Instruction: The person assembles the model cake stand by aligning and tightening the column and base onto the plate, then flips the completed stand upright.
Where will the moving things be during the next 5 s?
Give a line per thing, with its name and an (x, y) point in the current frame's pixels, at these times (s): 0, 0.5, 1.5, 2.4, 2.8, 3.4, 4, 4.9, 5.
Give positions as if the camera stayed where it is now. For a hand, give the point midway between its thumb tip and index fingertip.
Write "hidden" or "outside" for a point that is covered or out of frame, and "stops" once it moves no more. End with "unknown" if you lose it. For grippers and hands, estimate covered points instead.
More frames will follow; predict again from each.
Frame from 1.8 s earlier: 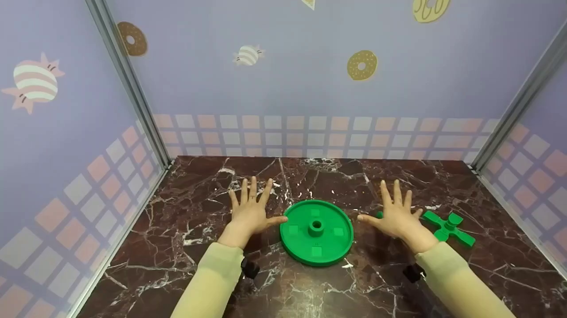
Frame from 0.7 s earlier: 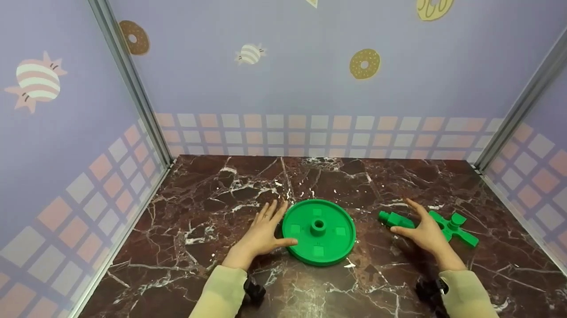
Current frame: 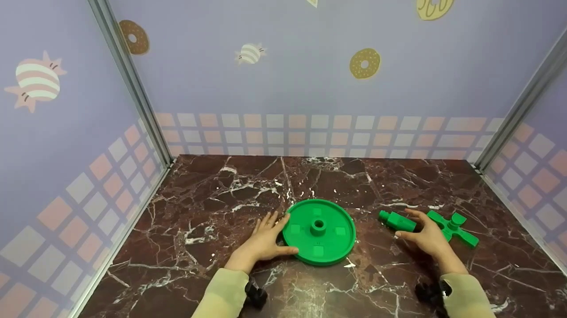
green cylindrical column: (399, 222) (399, 221) (397, 218) (387, 213) (379, 212) (358, 205) (326, 205) (320, 211) (320, 212)
right hand: (396, 217) (396, 219) (398, 216) (388, 210) (378, 207) (353, 193) (323, 197) (316, 204) (316, 205)

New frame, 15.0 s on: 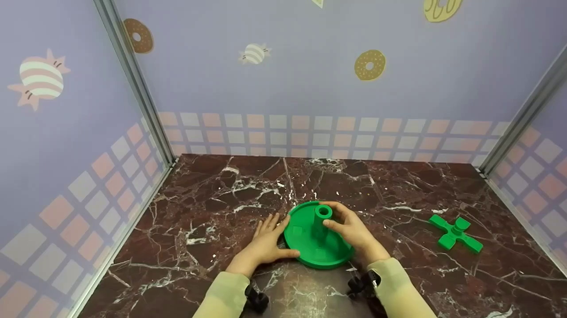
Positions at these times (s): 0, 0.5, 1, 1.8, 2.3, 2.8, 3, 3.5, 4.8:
right hand: (318, 209) (318, 209) (318, 209) (317, 209) (321, 206) (349, 207) (366, 209) (423, 207) (463, 232)

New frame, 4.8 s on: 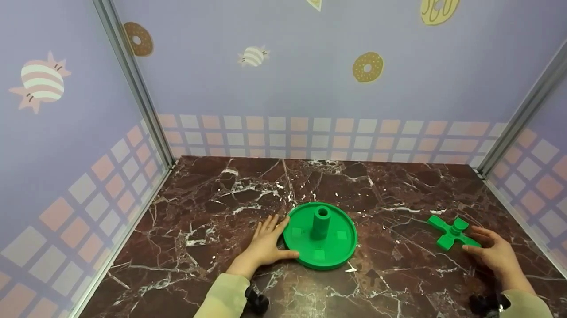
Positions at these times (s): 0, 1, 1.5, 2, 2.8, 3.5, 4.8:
green cross-shaped base: (455, 232) (448, 229) (434, 221) (416, 217) (386, 214) (368, 202) (328, 196)
right hand: (461, 233) (456, 233) (443, 225) (425, 221) (396, 217) (383, 202) (343, 191)

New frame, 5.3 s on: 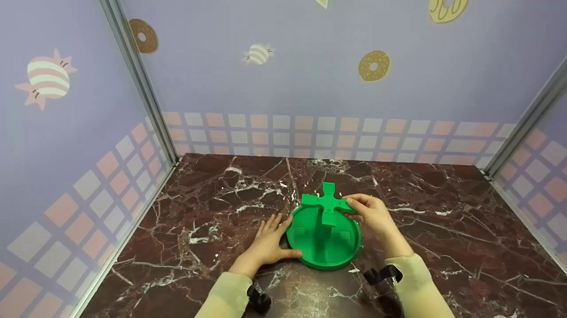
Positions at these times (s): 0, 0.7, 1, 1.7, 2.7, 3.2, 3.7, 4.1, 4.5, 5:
right hand: (341, 197) (339, 202) (338, 206) (334, 216) (341, 197) (343, 201) (345, 207) (344, 210) (341, 213) (337, 217)

